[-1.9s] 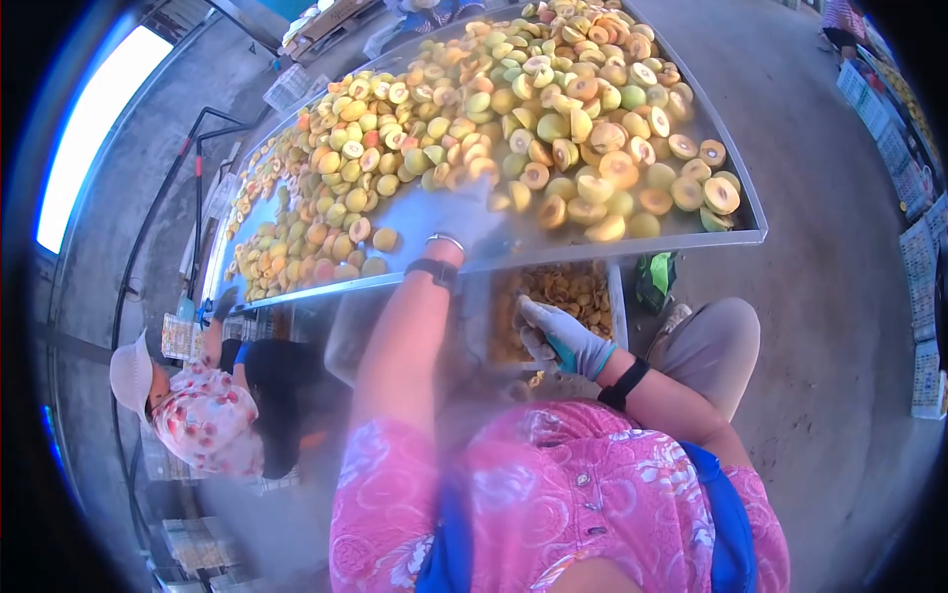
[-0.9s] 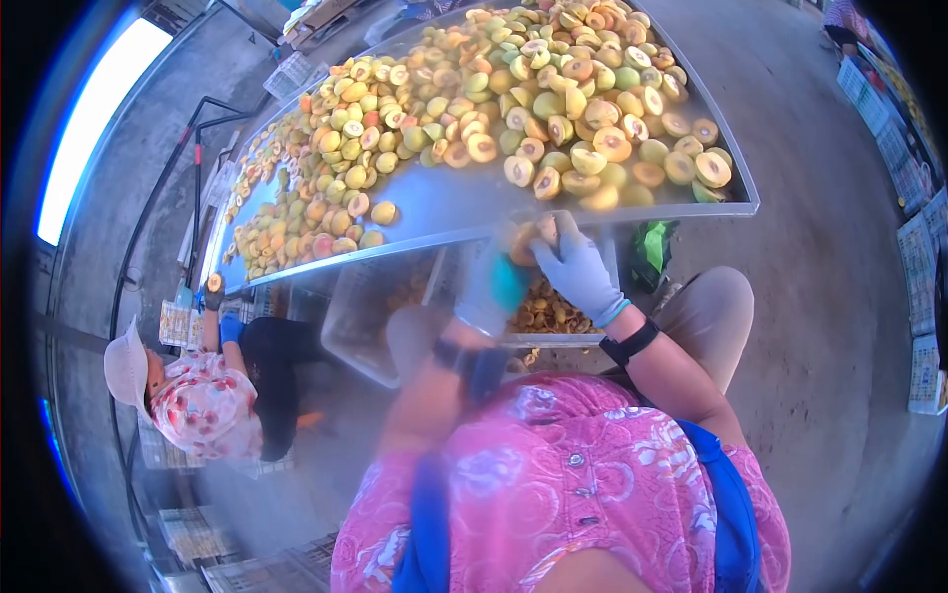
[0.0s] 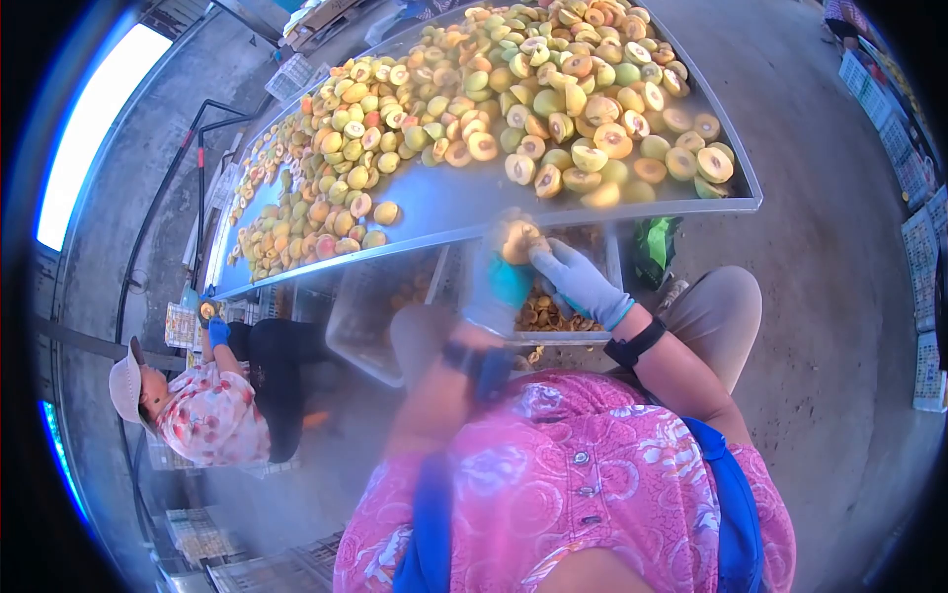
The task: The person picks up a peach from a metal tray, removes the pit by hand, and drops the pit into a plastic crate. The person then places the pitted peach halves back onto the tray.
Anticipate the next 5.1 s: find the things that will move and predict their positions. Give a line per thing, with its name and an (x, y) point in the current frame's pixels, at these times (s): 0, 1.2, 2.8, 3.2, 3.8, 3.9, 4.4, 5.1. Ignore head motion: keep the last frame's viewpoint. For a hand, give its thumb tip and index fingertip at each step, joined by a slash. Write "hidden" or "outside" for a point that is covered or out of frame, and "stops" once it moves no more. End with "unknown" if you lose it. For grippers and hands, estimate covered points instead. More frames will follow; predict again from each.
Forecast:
yellow peach half: (518, 240) (520, 249) (396, 279) hidden hidden hidden hidden hidden
yellow peach half: (518, 168) (518, 168) (518, 168) (518, 168) (514, 178) (508, 173) (469, 221) (486, 247)
small metal pitting knife: (532, 246) (522, 269) hidden hidden hidden hidden hidden (500, 259)
left hand: (501, 225)/(514, 213) (492, 229)/(519, 237) (364, 259)/(386, 253) (474, 197)/(449, 174) (525, 184)/(514, 165) (517, 183)/(510, 172) (462, 221)/(473, 212) (457, 238)/(485, 224)
right hand: (536, 249)/(529, 251) (527, 278)/(518, 299) (482, 288)/(484, 312) (526, 294)/(534, 298) (540, 288)/(541, 285) (539, 305)/(540, 293) (555, 325)/(546, 313) (498, 276)/(497, 283)

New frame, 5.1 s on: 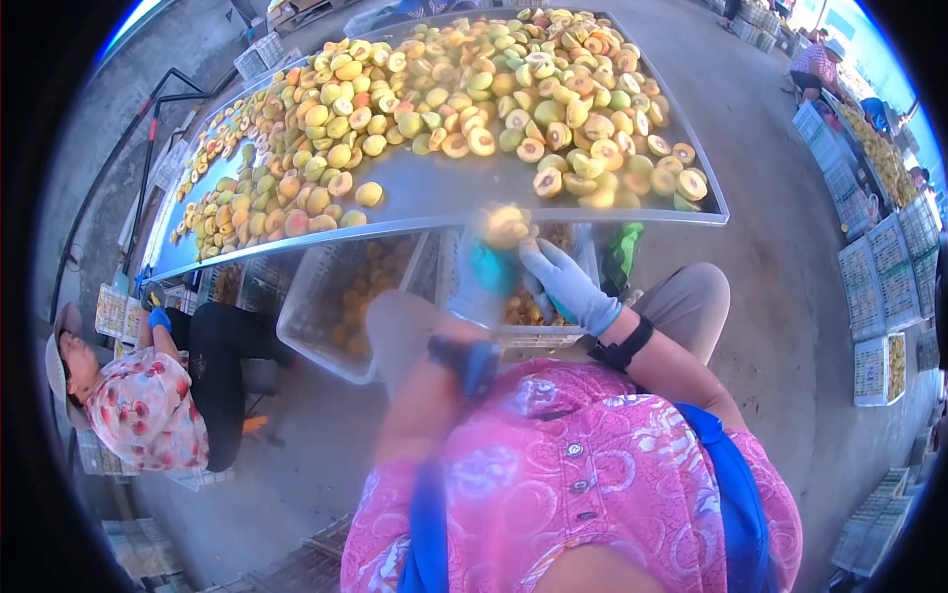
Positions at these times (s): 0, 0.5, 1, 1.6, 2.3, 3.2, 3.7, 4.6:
yellow peach half: (505, 227) (513, 229) (512, 237) (514, 234) (502, 241) (508, 247) (510, 265) (495, 263)
small metal pitting knife: (526, 237) (529, 243) (525, 249) (523, 245) (504, 258) hidden hidden (504, 277)
left hand: (480, 215)/(504, 206) (505, 221)/(511, 207) (490, 219)/(517, 219) (493, 220)/(521, 224) (464, 218)/(501, 225) (478, 224)/(504, 242) (485, 220)/(515, 256) (461, 233)/(498, 244)
right hand: (526, 252)/(516, 262) (531, 259)/(534, 255) (520, 269)/(526, 261) (521, 257)/(523, 261) (512, 255)/(502, 287) (512, 275)/(516, 302) (510, 291)/(513, 312) (515, 277)/(515, 304)

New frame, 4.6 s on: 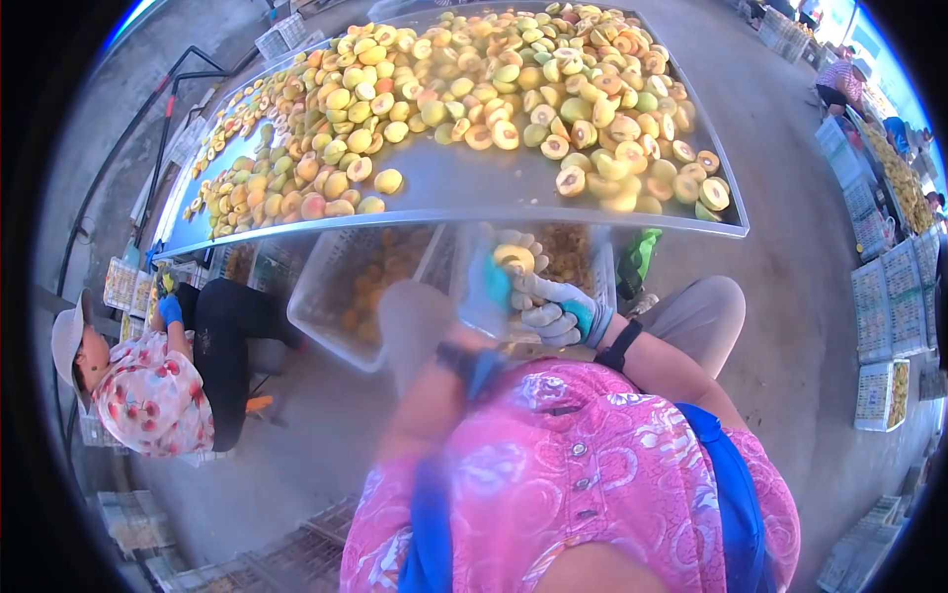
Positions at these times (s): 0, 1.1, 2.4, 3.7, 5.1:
left hand: (480, 228)/(517, 242) (487, 219)/(481, 201) (427, 185)/(426, 187) (392, 55)/(372, 43) (468, 86)/(455, 82)
right hand: (532, 277)/(530, 304) (628, 224)/(634, 214) (598, 89)/(605, 83) (587, 187)/(578, 160) (576, 171)/(570, 148)

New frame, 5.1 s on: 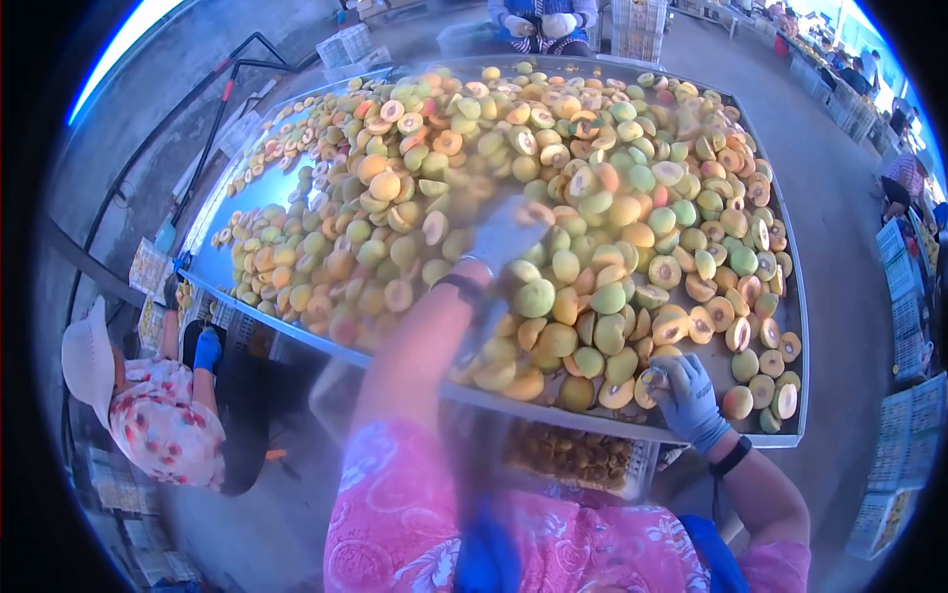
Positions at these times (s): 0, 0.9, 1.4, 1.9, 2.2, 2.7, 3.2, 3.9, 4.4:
large orange-yellow peach half: (535, 216) (495, 347) (524, 453) (524, 493) (533, 508) (545, 487) (536, 488) (517, 483) (509, 468)
small metal pitting knife: hidden hidden (596, 489) (547, 501) (552, 498) (550, 493) (541, 512) (568, 476) (529, 488)
left hand: (548, 219)/(531, 199) (488, 359)/(506, 338) (471, 451)/(523, 419) (533, 496)/(520, 479) (538, 514)/(533, 481) (499, 478)/(535, 457) (500, 467)/(546, 463) (488, 485)/(511, 451) (492, 470)/(509, 441)
right hand: (655, 392)/(657, 364) (663, 396)/(673, 380) (588, 517)/(592, 501) (539, 520)/(552, 505) (543, 519)/(556, 498) (547, 513)/(541, 495) (538, 528)/(526, 523) (551, 499)/(559, 482) (529, 510)/(537, 489)

